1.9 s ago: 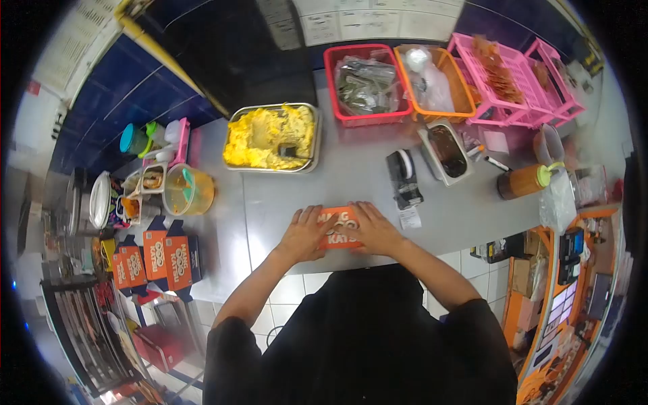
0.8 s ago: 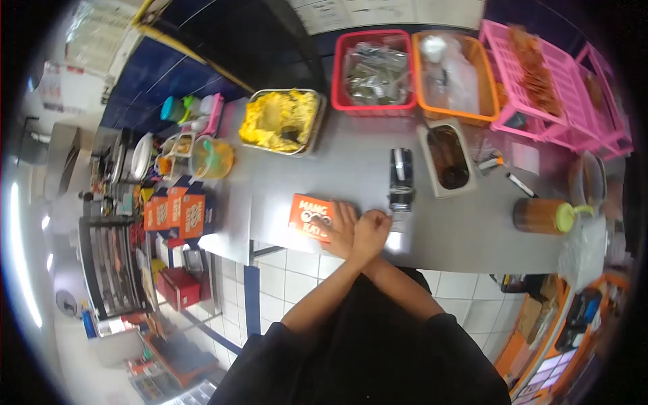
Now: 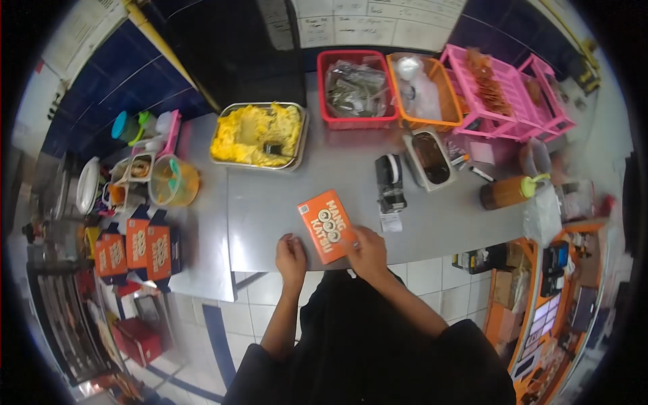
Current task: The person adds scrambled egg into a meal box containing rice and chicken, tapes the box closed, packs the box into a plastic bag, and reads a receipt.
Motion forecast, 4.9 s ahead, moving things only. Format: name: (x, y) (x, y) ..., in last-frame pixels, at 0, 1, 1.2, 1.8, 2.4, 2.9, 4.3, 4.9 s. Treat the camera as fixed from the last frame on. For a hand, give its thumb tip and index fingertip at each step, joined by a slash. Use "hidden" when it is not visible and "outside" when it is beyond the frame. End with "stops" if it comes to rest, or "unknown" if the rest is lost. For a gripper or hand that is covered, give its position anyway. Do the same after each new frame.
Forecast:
orange Mang Katsu meal box: (328, 226) (341, 225) (341, 225) (340, 224) (340, 224) (334, 224) (424, 249) (460, 232)
white printed receipt: (391, 222) (429, 244) (392, 227) (344, 217) (344, 220) (339, 218) (407, 226) (453, 215)
left hand: (301, 238)/(294, 234) (398, 220)/(397, 220) (386, 229)/(385, 222) (331, 239)/(328, 239) (335, 205)/(317, 200) (398, 201)/(399, 206) (411, 257)/(400, 254) (437, 193)/(422, 192)
right hand: (345, 243)/(355, 224) (434, 249)/(433, 234) (399, 232)/(398, 209) (344, 225)/(358, 200) (346, 226)/(366, 200) (349, 236)/(348, 221) (427, 270)/(440, 250) (471, 239)/(465, 240)

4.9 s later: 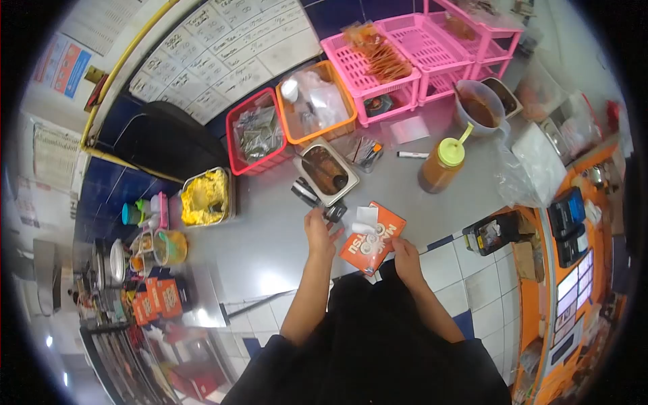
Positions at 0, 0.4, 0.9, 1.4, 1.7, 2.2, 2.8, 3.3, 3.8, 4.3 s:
orange Mang Katsu meal box: (373, 237) (371, 241) (371, 239) (375, 240) (375, 240) (375, 237) (375, 236) (373, 238) (377, 237) (416, 221)
white printed receipt: (366, 220) (363, 220) (382, 234) (382, 231) (383, 233) (384, 232) (385, 232) (383, 233) (387, 228) (419, 214)
sauce squeeze bottle with yellow-green cap: (441, 165) (441, 165) (441, 165) (441, 165) (441, 165) (441, 165) (441, 165) (441, 165) (441, 165) (437, 144)
left hand: (322, 207)/(320, 208) (324, 206)/(329, 205) (326, 235)/(325, 235) (365, 229)/(366, 231) (360, 241)/(358, 242) (375, 252)/(364, 261) (380, 254)/(373, 246) (368, 273)/(352, 261) (366, 260)/(354, 236) (413, 247)/(396, 219)
right hand: (390, 242)/(388, 243) (361, 231)/(367, 217) (389, 246)/(394, 235) (382, 240)/(391, 233) (383, 247)/(385, 242) (392, 251)/(388, 242) (392, 251)/(388, 242) (383, 251)/(391, 238) (396, 243)/(412, 232) (432, 169)/(448, 150)

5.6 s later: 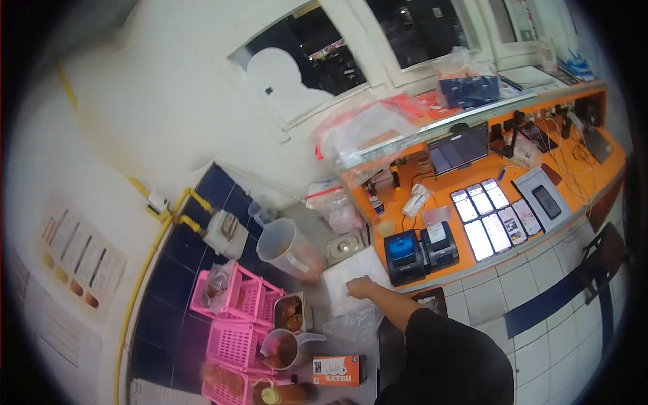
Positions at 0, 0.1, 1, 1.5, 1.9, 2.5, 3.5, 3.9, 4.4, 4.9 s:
orange Mang Katsu meal box: (338, 371) (338, 371) (338, 371) (338, 371) (338, 371) (338, 371) (335, 381) (326, 380) outside outside
clear plastic carrier bag: (354, 283) (354, 281) (324, 395) outside outside (413, 391) outside outside outside outside
left hand: (341, 397)/(334, 403) (337, 394)/(329, 400) (339, 391)/(349, 390) outside outside outside outside outside outside outside
right hand: (347, 295)/(350, 289) (336, 283)/(342, 280) outside outside outside (420, 362)/(408, 359) (333, 397)/(318, 388) (332, 400)/(312, 389) outside outside

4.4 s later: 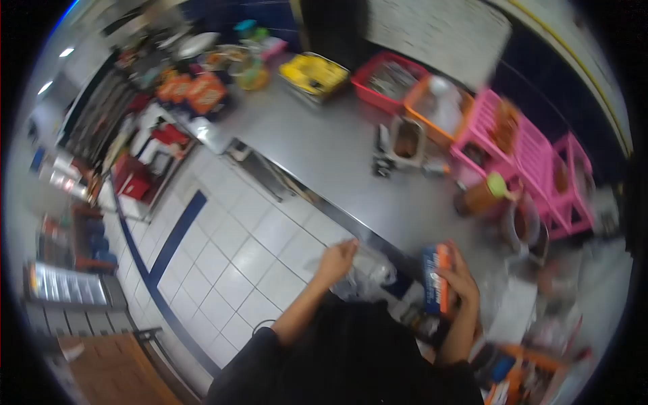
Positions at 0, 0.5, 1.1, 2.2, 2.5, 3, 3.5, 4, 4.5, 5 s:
orange Mang Katsu meal box: (437, 278) (419, 255) (442, 266) (454, 240) (447, 247) (440, 264) (460, 262) (455, 266) stops
clear plastic carrier bag: (364, 273) (397, 244) (441, 253) (445, 231) (449, 244) (442, 263) (455, 257) (451, 249) stops
wrapped clear plastic spoon: hidden hidden hidden hidden hidden hidden hidden hidden (457, 73) (478, 118)
left hand: (355, 243)/(355, 244) (398, 290)/(415, 274) (443, 294)/(451, 294) (463, 274)/(458, 278) (461, 241)/(460, 241) (472, 232)/(468, 233) (458, 165)/(457, 172) (425, 63)/(417, 40) (415, 97)/(407, 90) (466, 123)/(476, 110)
right hand: (436, 272)/(449, 240) (442, 248)/(443, 241) (469, 281)/(473, 284) (451, 282)/(459, 280) (480, 286)/(482, 284) (463, 266)/(471, 235) (482, 193)/(481, 196) (444, 79)/(452, 85) (469, 68)/(468, 72) (497, 113)/(494, 111)

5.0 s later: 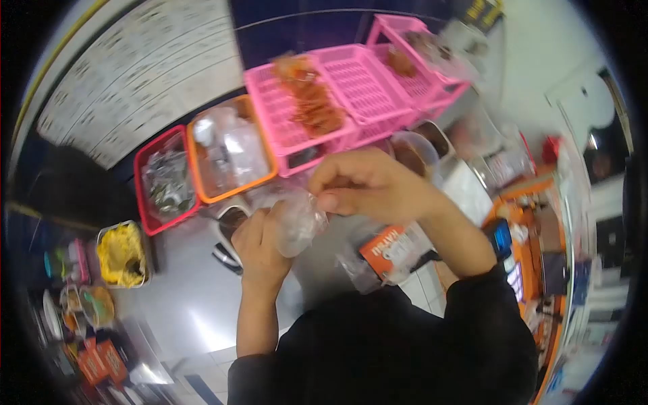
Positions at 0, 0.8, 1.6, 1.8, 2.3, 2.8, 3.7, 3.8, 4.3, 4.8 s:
orange Mang Katsu meal box: (393, 251) (393, 251) (393, 251) (393, 251) (369, 253) (358, 249) (388, 263) (376, 260) (375, 259) (381, 263)
clear plastic carrier bag: (383, 256) (412, 253) (386, 262) (381, 258) (358, 253) (369, 248) (385, 252) (373, 247) (361, 259) (371, 253)
left hand: (284, 217)/(278, 192) (417, 225)/(409, 216) (418, 321)/(419, 297) (412, 307)/(396, 283) (381, 248)/(381, 238) (407, 314)/(400, 297) (297, 196)/(289, 194) (298, 193)/(289, 193) (288, 203)/(292, 197) (295, 195)/(289, 196)
right hand: (323, 211)/(311, 196) (477, 263)/(482, 229) (430, 291)/(425, 262) (420, 279)/(411, 237) (403, 270)/(402, 225) (377, 235)/(367, 229) (396, 260)/(393, 250) (387, 252)/(388, 242) (389, 252)/(391, 242) (390, 253)/(395, 241)

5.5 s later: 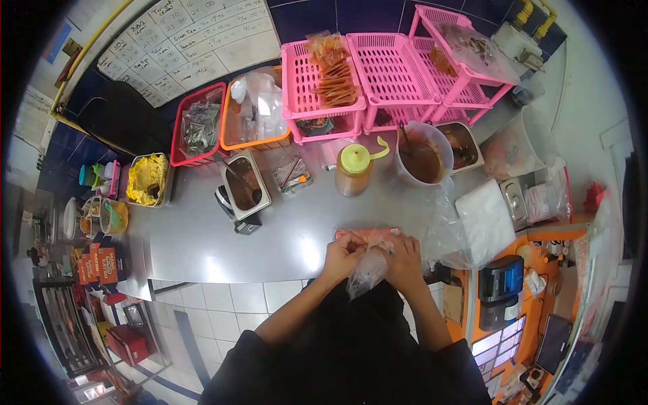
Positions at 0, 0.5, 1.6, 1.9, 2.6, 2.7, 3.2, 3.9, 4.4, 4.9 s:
orange Mang Katsu meal box: (367, 243) (361, 245) (361, 245) (361, 245) (399, 250) (420, 260) (607, 286) hidden hidden hidden
clear plastic carrier bag: (368, 261) (377, 244) (381, 245) (382, 243) (412, 252) (433, 261) (609, 292) hidden hidden hidden
thin twist tie: (356, 244) (371, 257) (375, 256) (373, 254) hidden hidden hidden hidden hidden hidden
left hand: (365, 249)/(363, 243) (367, 254)/(368, 255) (369, 256)/(372, 258) (373, 255)/(372, 254) (390, 246)/(390, 245) (415, 254)/(415, 255) (479, 304)/(477, 305) (371, 264)/(368, 261) (142, 289)/(140, 289) (115, 265)/(114, 266)
right hand: (383, 257)/(379, 245) (379, 249)/(378, 252) (380, 249)/(376, 251) (381, 248)/(377, 251) (401, 259)/(397, 256) (432, 262)/(424, 258) unknown

